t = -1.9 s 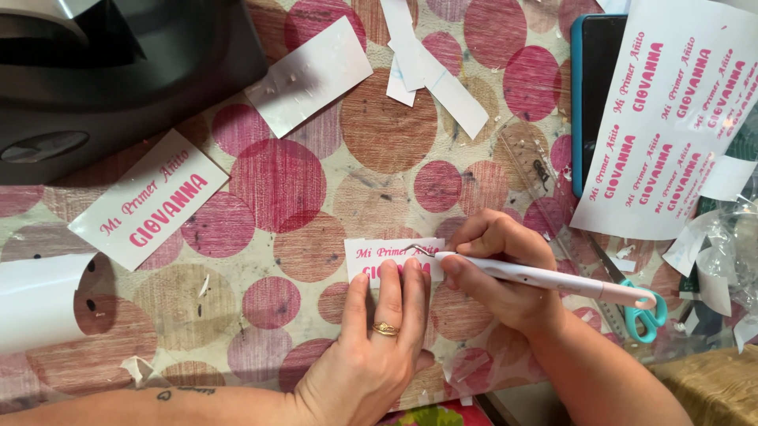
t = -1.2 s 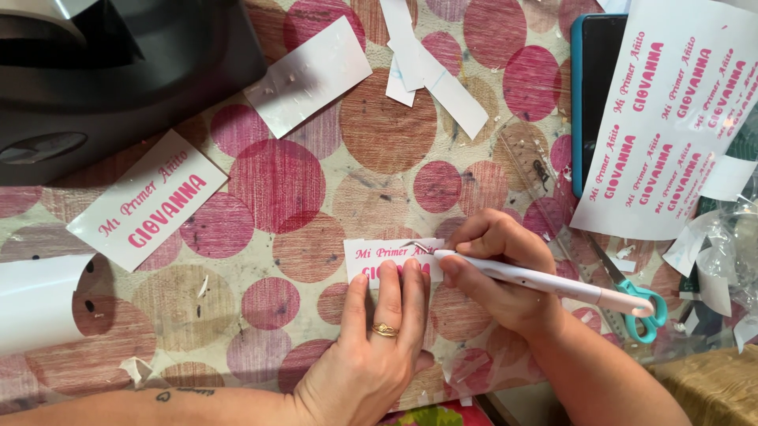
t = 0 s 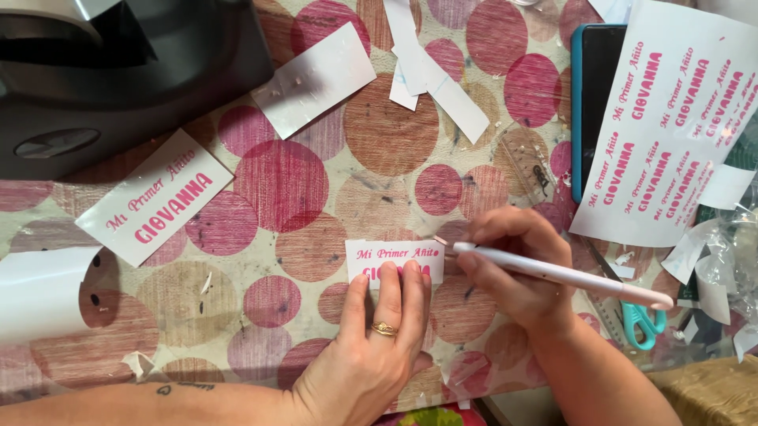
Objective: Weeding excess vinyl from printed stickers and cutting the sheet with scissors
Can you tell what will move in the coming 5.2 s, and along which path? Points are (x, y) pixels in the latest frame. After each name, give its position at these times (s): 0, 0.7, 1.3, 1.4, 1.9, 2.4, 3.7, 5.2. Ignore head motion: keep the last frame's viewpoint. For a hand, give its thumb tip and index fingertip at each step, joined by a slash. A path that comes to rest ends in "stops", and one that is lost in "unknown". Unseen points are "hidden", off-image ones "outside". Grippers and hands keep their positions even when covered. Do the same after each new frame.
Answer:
white weeding hook tool: (552, 272) (554, 290) (554, 286) (555, 284) (585, 282) (573, 277) (558, 283) (552, 287)
left hand: (420, 337)/(426, 279) (435, 350)/(431, 273) stops
right hand: (464, 257)/(482, 242) (455, 269)/(486, 270) (454, 269)/(484, 270) (455, 268)/(484, 270) (478, 266)/(507, 274) (477, 259)/(501, 264) (462, 264)/(492, 266) (458, 264)/(489, 268)

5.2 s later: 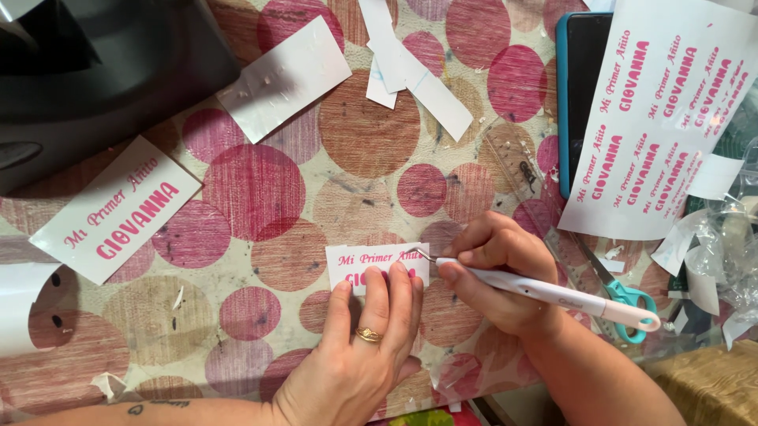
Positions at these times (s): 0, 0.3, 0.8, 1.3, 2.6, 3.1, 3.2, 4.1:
white weeding hook tool: (539, 290) (538, 293) (540, 285) (540, 285) (539, 275) (563, 270) (564, 276) (562, 291)
right hand: (442, 268)/(474, 272) (441, 270)/(473, 270) (443, 267)/(474, 270) (443, 267)/(476, 269) (453, 259)/(477, 257) (470, 249)/(501, 256) (467, 254)/(497, 262) (462, 261)/(495, 271)

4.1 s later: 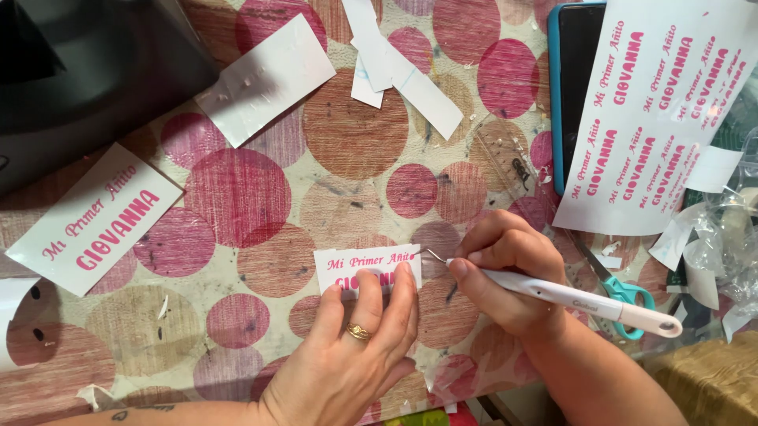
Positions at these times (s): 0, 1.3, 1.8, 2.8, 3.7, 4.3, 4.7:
white weeding hook tool: (554, 293) (581, 271) (582, 247) (517, 324) (498, 306) stops
left hand: (413, 360)/(415, 283) (425, 353)/(409, 288) (391, 349)/(394, 308) (382, 353)/(395, 311) (382, 345)/(395, 304) stops
right hand: (452, 263)/(486, 273) (478, 258)/(508, 270) (484, 222)/(511, 238) (417, 326)/(429, 299) (399, 290)/(426, 287) stops

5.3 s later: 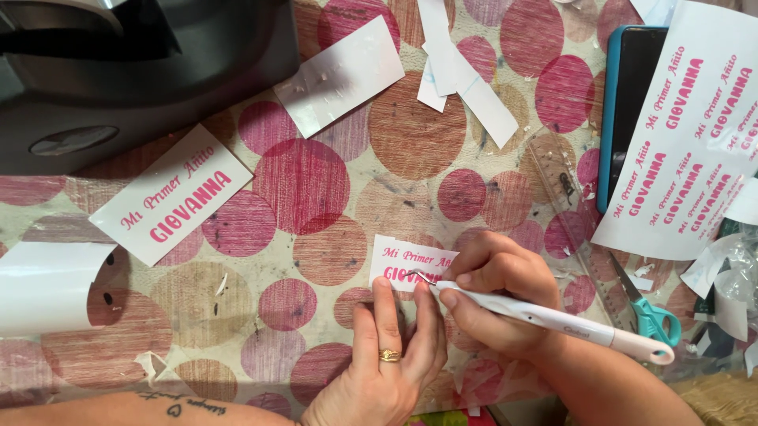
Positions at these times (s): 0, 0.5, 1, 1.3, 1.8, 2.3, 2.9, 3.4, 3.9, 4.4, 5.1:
white weeding hook tool: (545, 317) (543, 313) (544, 313) (540, 318) (572, 306) (585, 285) (556, 314) (557, 312) stops
right hand: (444, 294)/(472, 292) (443, 293)/(472, 290) (442, 294)/(474, 293) (439, 302)/(469, 298) (470, 301)/(493, 292) (499, 233)/(528, 237) (452, 291)/(485, 287) stops

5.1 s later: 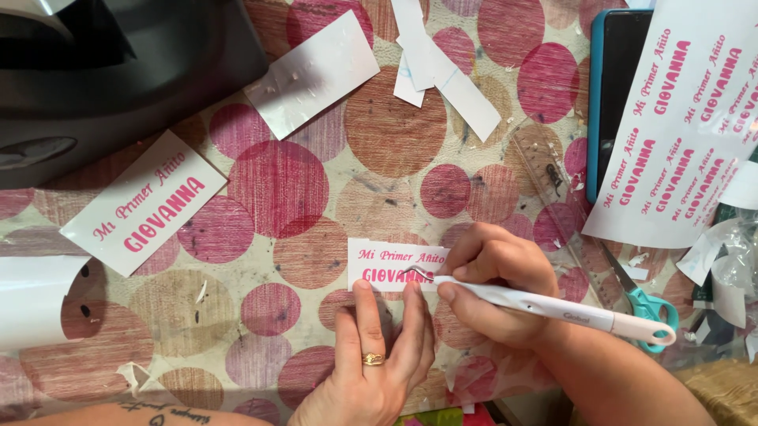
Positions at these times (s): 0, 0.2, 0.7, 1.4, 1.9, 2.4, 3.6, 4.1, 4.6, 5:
white weeding hook tool: (545, 306) (543, 304) (547, 303) (567, 260) (559, 304) (582, 302) (578, 289) (579, 291) (579, 287) (624, 318)
right hand: (439, 288)/(472, 287) (439, 289)/(474, 287) (443, 291)/(475, 287) (482, 227)/(510, 230) (450, 286)/(481, 284) (465, 282)/(495, 284) (464, 284)/(498, 284) (463, 282)/(498, 285) (467, 286)/(504, 289) (491, 293)/(525, 304)

